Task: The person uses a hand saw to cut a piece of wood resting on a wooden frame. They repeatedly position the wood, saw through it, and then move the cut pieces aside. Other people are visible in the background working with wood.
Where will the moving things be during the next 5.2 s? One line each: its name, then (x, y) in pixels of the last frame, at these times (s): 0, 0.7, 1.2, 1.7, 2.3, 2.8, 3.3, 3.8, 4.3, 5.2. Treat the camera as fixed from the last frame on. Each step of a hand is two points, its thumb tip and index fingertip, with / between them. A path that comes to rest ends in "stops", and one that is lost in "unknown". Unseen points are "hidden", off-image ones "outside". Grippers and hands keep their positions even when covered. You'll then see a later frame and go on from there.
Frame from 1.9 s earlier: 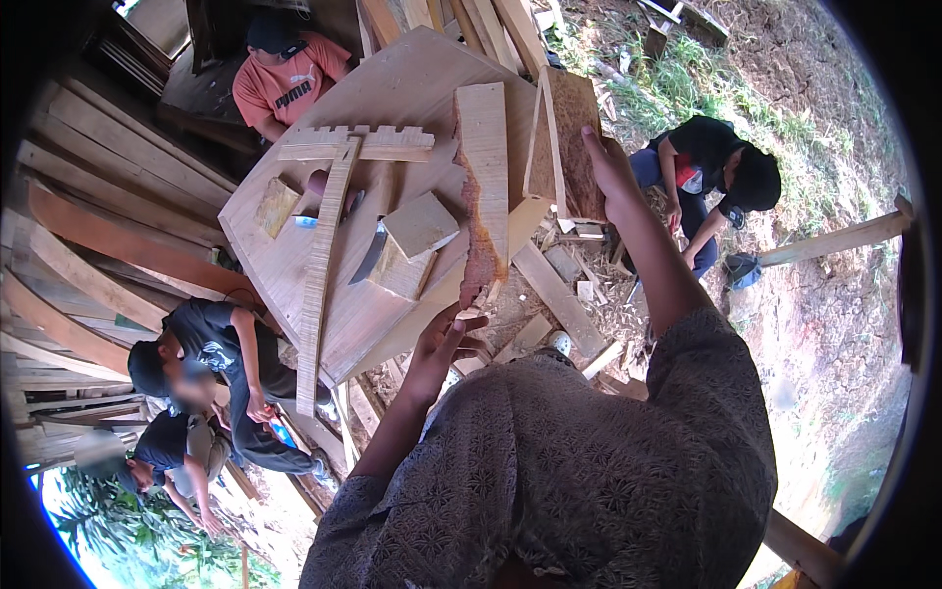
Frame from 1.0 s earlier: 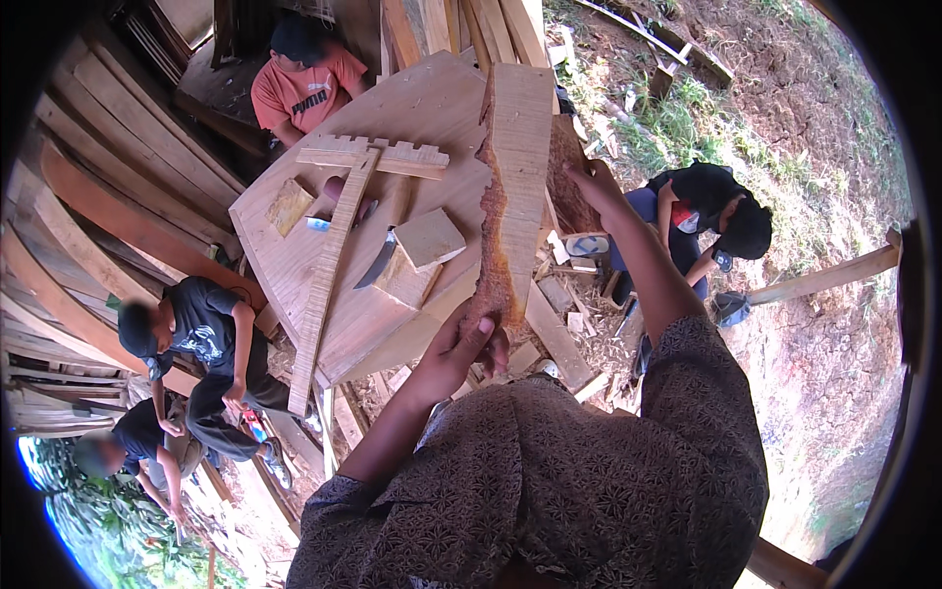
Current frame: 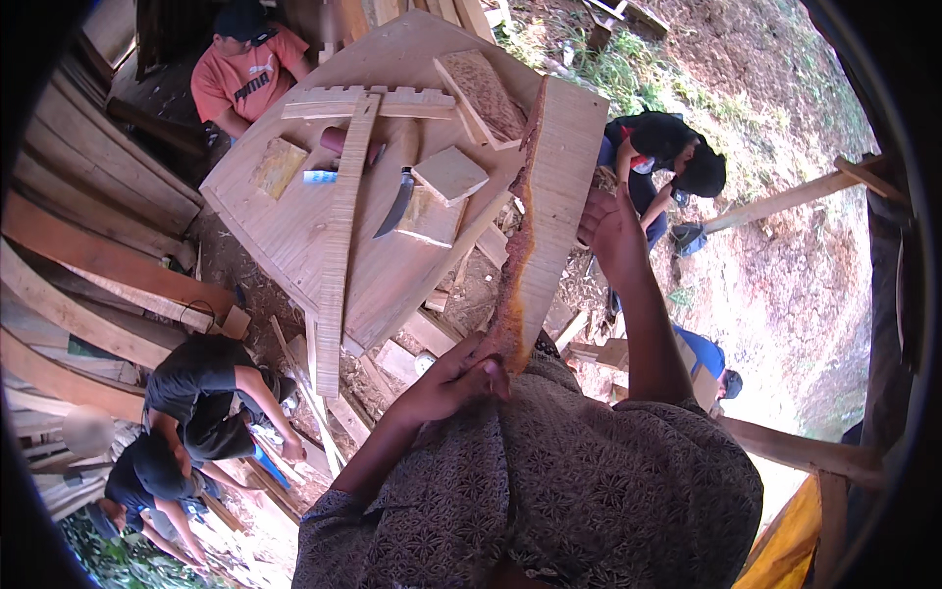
tapered plank with bark edge: (548, 214) (644, 336) (672, 467) (662, 479) (595, 403) (612, 424) (614, 420) (611, 419) (596, 422) (596, 446)
stack of short wooden boards: (480, 97) (480, 97) (475, 88) (555, 85) (607, 432) (625, 449) (626, 449) (626, 450) (619, 457) (609, 443)
left hand: (494, 364)/(503, 364) (548, 270)/(542, 234) (498, 107)/(472, 78) (538, 120)/(550, 60) (604, 443)/(625, 395) (628, 476)/(637, 426) (625, 477)/(635, 431) (624, 479)/(632, 433) (623, 446)/(619, 427) (576, 471)/(609, 425)
right hand: (615, 187)/(576, 188) (653, 351)/(653, 331) (654, 492)/(670, 473) (648, 503)/(666, 479) (575, 488)/(615, 464) (595, 502)/(624, 480) (599, 505)/(627, 482) (599, 506)/(626, 482) (611, 513)/(629, 482) (593, 482)/(595, 461)

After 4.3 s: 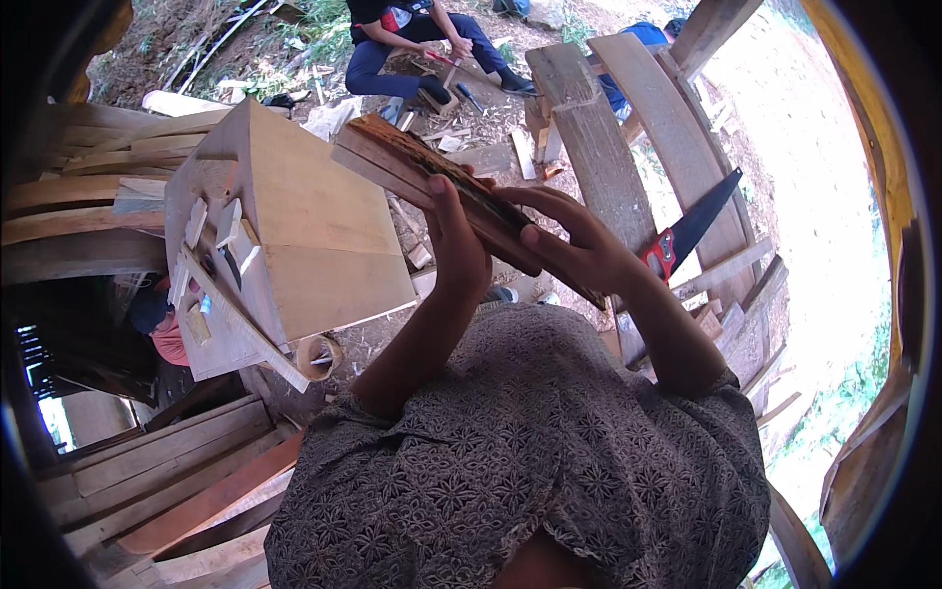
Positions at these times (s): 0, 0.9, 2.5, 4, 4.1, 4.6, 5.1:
tapered plank with bark edge: (471, 188) (552, 198) (649, 173) (642, 173) (644, 174) (634, 172) (634, 170)
stack of short wooden boards: (434, 191) (520, 185) (633, 174) stops
hand saw with red handle: (687, 233) (687, 233) (687, 233) (736, 223) (720, 207) (682, 190) (679, 185)
left hand: (427, 181)/(458, 169) (510, 240)/(453, 180) (623, 205)/(613, 163) (641, 159)/(625, 159) (640, 158)/(624, 157) (635, 154)/(619, 157) (634, 153)/(619, 156)
right hand: (522, 237)/(505, 190) (554, 228)/(548, 211) (667, 298)/(660, 297) (723, 289)/(721, 293) (718, 267)/(718, 277) (696, 239)/(700, 256) (695, 235)/(699, 253)

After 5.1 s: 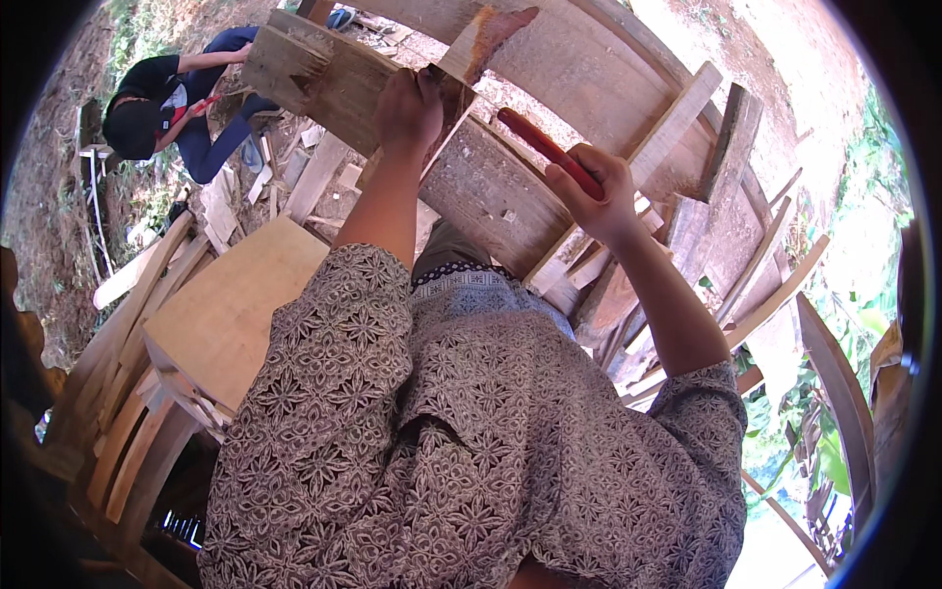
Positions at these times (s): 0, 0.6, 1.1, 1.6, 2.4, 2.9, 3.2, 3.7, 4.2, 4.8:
tapered plank with bark edge: (461, 66) (460, 66) (467, 60) (462, 69) (469, 67) (427, 134) (427, 134) (427, 134) (427, 134) (463, 80)
stack of short wooden boards: (445, 109) (445, 108) (446, 105) (444, 107) (429, 127) (157, 327) (163, 394) (171, 399) (163, 408) hidden
hand saw with red handle: (486, 103) (553, 174) (437, 60) (506, 127) (666, 183) (593, 184) (349, 89) (308, 129) (357, 185) (554, 192)
left hand: (424, 73)/(415, 84) (425, 75)/(413, 86) (430, 77)/(417, 85) (432, 78)/(419, 87) (417, 78)/(408, 85) (140, 311)/(143, 286) (189, 405)/(182, 391) (191, 387)/(188, 379) (206, 257)/(205, 229) (448, 74)/(435, 75)
right hand: (552, 168)/(576, 184) (620, 242)/(636, 254) (502, 115)/(518, 123) (576, 192)/(598, 205) (703, 333)/(688, 348) (659, 320)/(644, 351) (451, 219)/(484, 270) (397, 253)/(425, 286) (483, 373)/(488, 350) (617, 332)/(634, 340)

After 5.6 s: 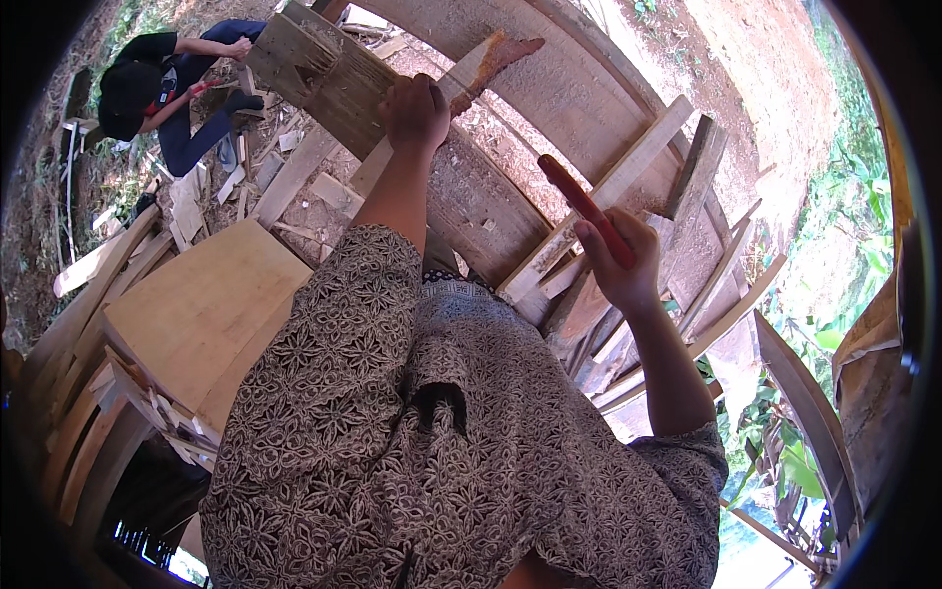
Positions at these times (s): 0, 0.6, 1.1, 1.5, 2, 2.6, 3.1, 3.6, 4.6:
tapered plank with bark edge: (442, 100) (440, 102) (442, 103) (444, 106) (448, 110) stops
hand saw with red handle: (518, 138) (524, 143) (535, 158) (493, 129) (508, 136) (464, 93) (475, 108) (519, 143) (483, 111)
left hand: (431, 82)/(423, 91) (434, 83)/(427, 94) (434, 83)/(427, 95) (439, 89)/(432, 100) (439, 89)/(434, 96) (446, 92)/(441, 98) (450, 93)/(443, 99) (444, 91)/(438, 97) (443, 91)/(434, 96)
right hand: (575, 226)/(595, 240) (577, 228)/(596, 238) (587, 250)/(607, 262) (533, 210)/(557, 225) (560, 232)/(584, 249) (512, 154)/(541, 175) (512, 182)/(536, 196) (571, 239)/(592, 252) (519, 178)/(538, 181)

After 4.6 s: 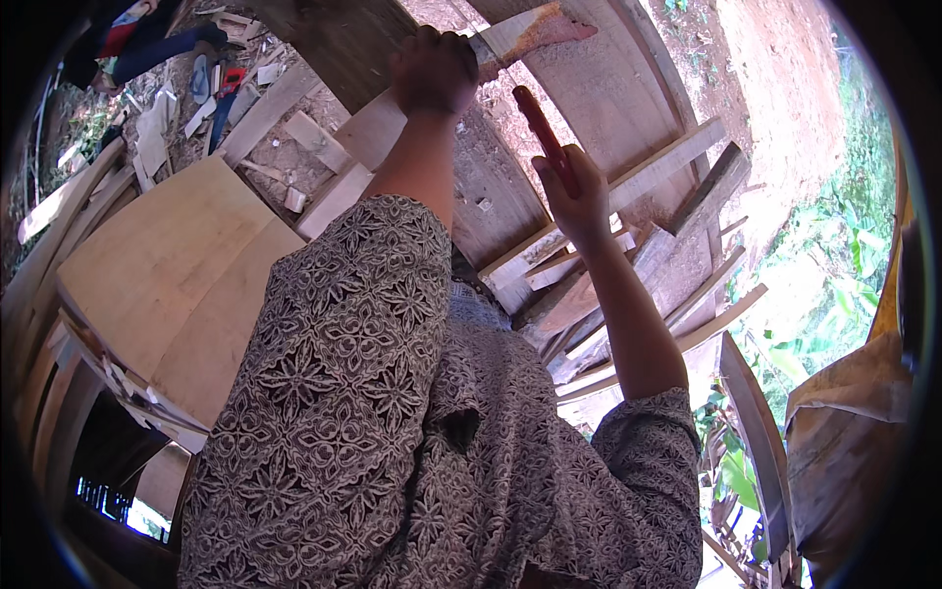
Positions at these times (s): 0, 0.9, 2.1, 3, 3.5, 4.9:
hand saw with red handle: (509, 80) (527, 89) (566, 130) (497, 60) (495, 75) (535, 100)
right hand: (535, 163)/(554, 171) (584, 197)/(611, 230) (615, 256)/(632, 276) (522, 141)/(537, 142) (514, 148)/(523, 131) (586, 209)/(607, 228)

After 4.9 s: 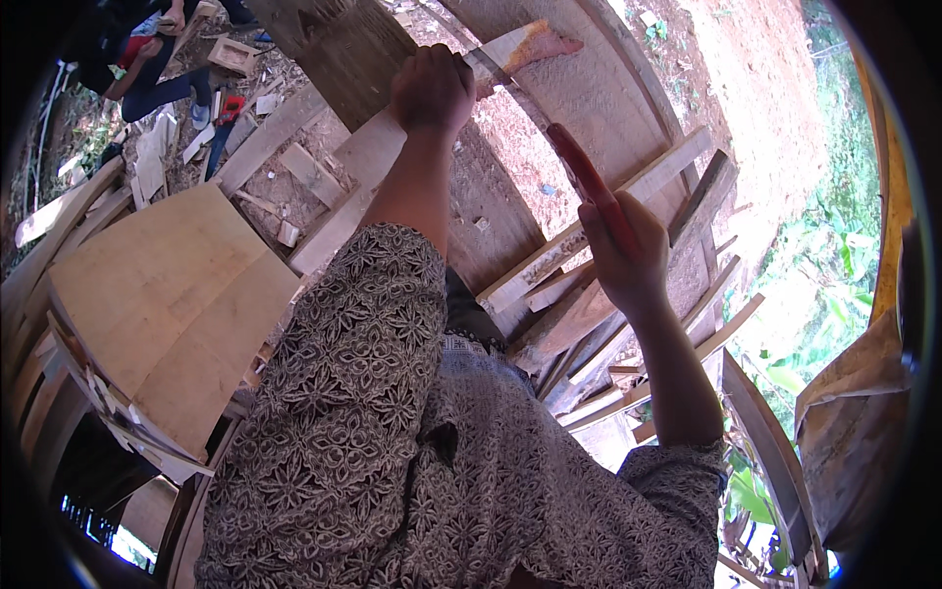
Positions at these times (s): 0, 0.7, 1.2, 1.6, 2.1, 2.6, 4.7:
hand saw with red handle: (530, 109) (472, 44) (483, 70) (486, 70) (500, 84) (499, 70) (456, 25)
left hand: (461, 61)/(444, 63) (465, 78)/(450, 72) (457, 67)/(442, 64) (464, 72)/(453, 63) (471, 87)/(454, 66) stops
right hand: (584, 213)/(606, 232) (501, 104)/(520, 122) (510, 148)/(529, 147) (516, 144)/(534, 140) (518, 160)/(532, 152) (546, 162)/(555, 171) (457, 43)/(484, 56)

